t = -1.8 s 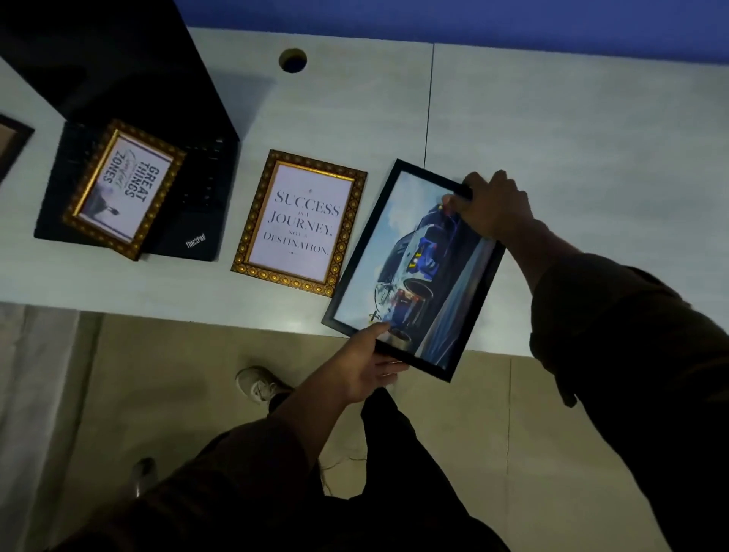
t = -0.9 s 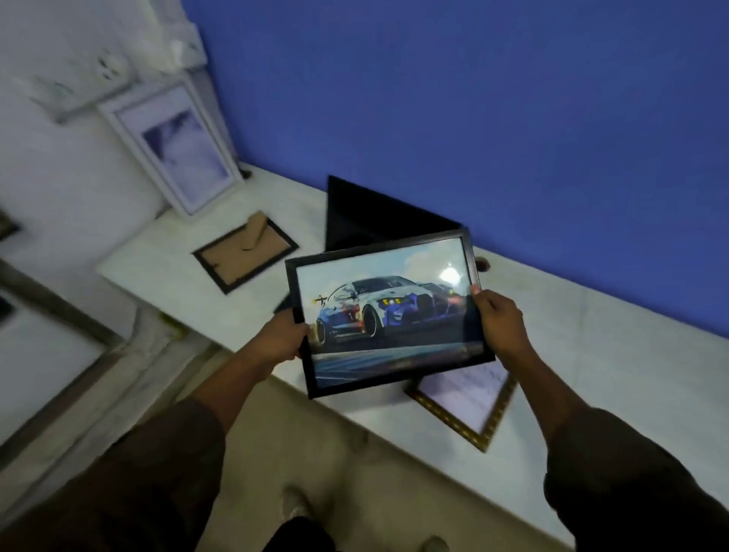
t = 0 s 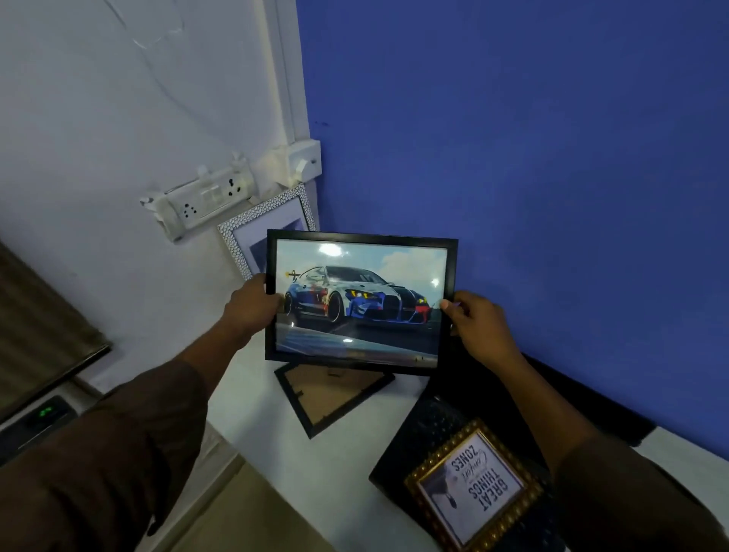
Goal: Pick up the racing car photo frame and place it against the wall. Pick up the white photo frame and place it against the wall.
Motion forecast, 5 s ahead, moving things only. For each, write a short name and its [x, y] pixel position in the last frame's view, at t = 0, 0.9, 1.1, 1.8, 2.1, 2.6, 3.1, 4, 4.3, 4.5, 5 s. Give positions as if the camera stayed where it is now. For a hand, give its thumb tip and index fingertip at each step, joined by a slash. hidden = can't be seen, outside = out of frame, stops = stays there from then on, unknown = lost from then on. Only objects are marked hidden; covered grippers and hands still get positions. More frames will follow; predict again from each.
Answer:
black-framed racing car photo: [359, 300] [405, 264] [409, 272] [417, 276] [415, 273] [424, 277] stops
large white patterned photo frame: [264, 230] [264, 230] [264, 230] [264, 230] [264, 230] [264, 230] [264, 230] [289, 256] [289, 235] [289, 241] [339, 341]
left hand: [283, 294]/[277, 281] [360, 253]/[364, 244] [368, 257]/[368, 251] [375, 260]/[370, 253] [364, 265]/[352, 255] [293, 304]/[281, 300] [246, 295]/[236, 297] [249, 280]/[254, 279] [255, 215]/[255, 218] [279, 202]/[279, 200] [330, 231]/[337, 224]
right hand: [444, 302]/[454, 320] [444, 266]/[456, 279] [442, 269]/[455, 285] [448, 277]/[468, 293] [457, 275]/[482, 288] [369, 259]/[380, 264] [310, 236]/[319, 238] [332, 248]/[337, 258] [361, 255]/[365, 273] [384, 197]/[386, 200] [398, 280]/[422, 257]

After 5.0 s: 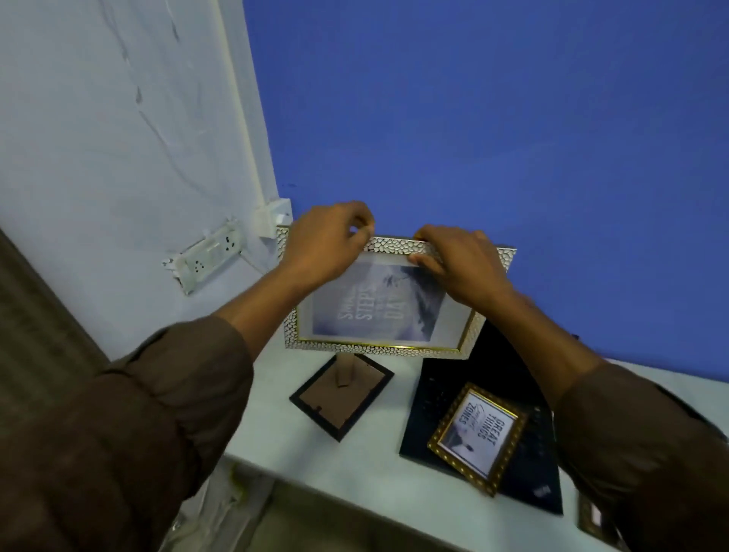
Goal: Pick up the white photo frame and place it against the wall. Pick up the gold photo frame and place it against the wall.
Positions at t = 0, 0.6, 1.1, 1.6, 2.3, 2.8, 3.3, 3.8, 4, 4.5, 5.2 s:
large white patterned photo frame: [385, 298] [557, 291] [712, 266] [678, 302] [641, 315] stops
gold 'Success is a Journey' frame: [597, 519] [597, 519] [597, 519] [597, 519] [597, 519] [597, 519] [614, 514] [546, 474] [477, 451] [320, 408] [274, 343]
left hand: [373, 227]/[372, 226] [487, 341]/[472, 340] [629, 300]/[650, 291] [637, 309]/[643, 302] [619, 330]/[588, 320] [623, 435]/[582, 424] [615, 455]/[606, 467] [528, 442]/[526, 441] [448, 434]/[450, 433] [272, 421]/[283, 407] [246, 355]/[252, 344]
right hand: [412, 253]/[419, 240] [653, 284]/[658, 283] outside [725, 333]/outside [686, 355]/[690, 347] [699, 474]/[702, 474] [694, 506]/[693, 518] [621, 470]/[621, 481] [534, 438]/[540, 454] [357, 384]/[362, 394] [302, 318]/[307, 325]

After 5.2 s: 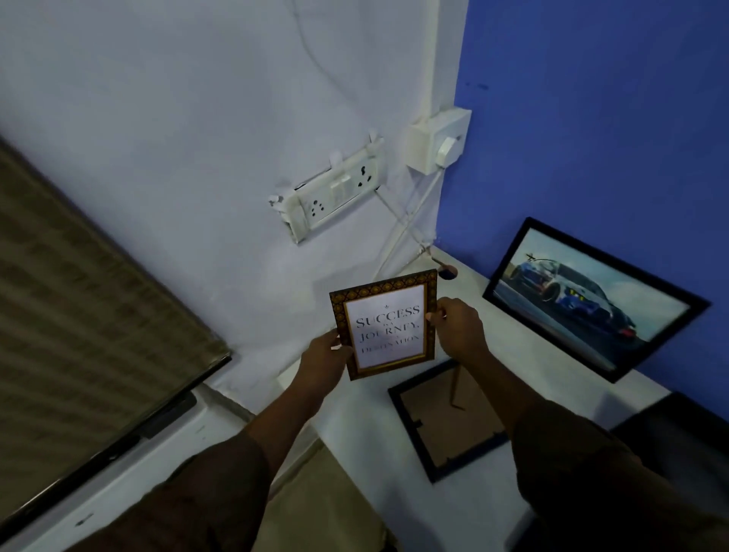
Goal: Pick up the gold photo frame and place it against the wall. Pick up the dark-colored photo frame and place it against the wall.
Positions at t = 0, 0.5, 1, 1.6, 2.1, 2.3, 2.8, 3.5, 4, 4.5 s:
gold 'Success is a Journey' frame: [387, 326] [374, 290] [380, 279] stops
dark brown 'Stay Focused' frame: [453, 415] [453, 415] [453, 415] [453, 415] [451, 413] [450, 416] [451, 394] outside outside outside
left hand: [347, 351]/[359, 333] [354, 309]/[350, 301] [363, 294]/[361, 292] [382, 333]/[366, 334] [406, 393]/[404, 396] [412, 383]/[404, 389] [380, 374]/[387, 365] [524, 549]/[532, 513] outside outside
right hand: [433, 312]/[437, 325] [418, 273]/[416, 283] [412, 270]/[416, 272] [453, 321]/[463, 312] [501, 400]/[514, 399] [498, 400]/[509, 407] [517, 393]/[512, 405] outside outside unknown

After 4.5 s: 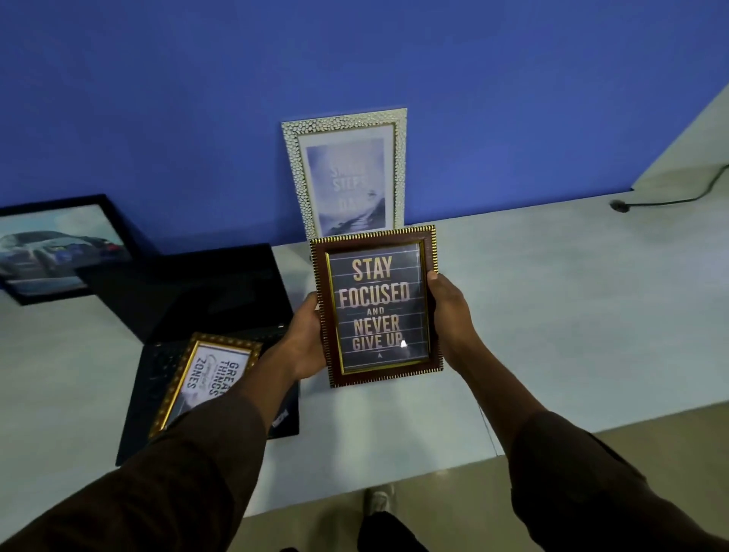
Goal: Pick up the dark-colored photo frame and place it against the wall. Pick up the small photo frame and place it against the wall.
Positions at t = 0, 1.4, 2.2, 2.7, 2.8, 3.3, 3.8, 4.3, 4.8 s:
small gold 'Great Things' frame: [208, 381] [208, 381] [208, 381] [216, 389] [213, 390] [133, 388] [3, 370] outside outside
left hand: [333, 288]/[362, 303] [318, 281]/[339, 295] [109, 408]/[139, 410] [153, 389]/[171, 402] [152, 393]/[167, 410] [2, 372]/[34, 379] outside outside outside
right hand: [434, 274]/[410, 283] [456, 282]/[441, 293] [247, 392]/[248, 403] [230, 376]/[245, 372] [225, 374]/[233, 369] [114, 343]/[116, 350] [9, 305]/[17, 324] outside outside

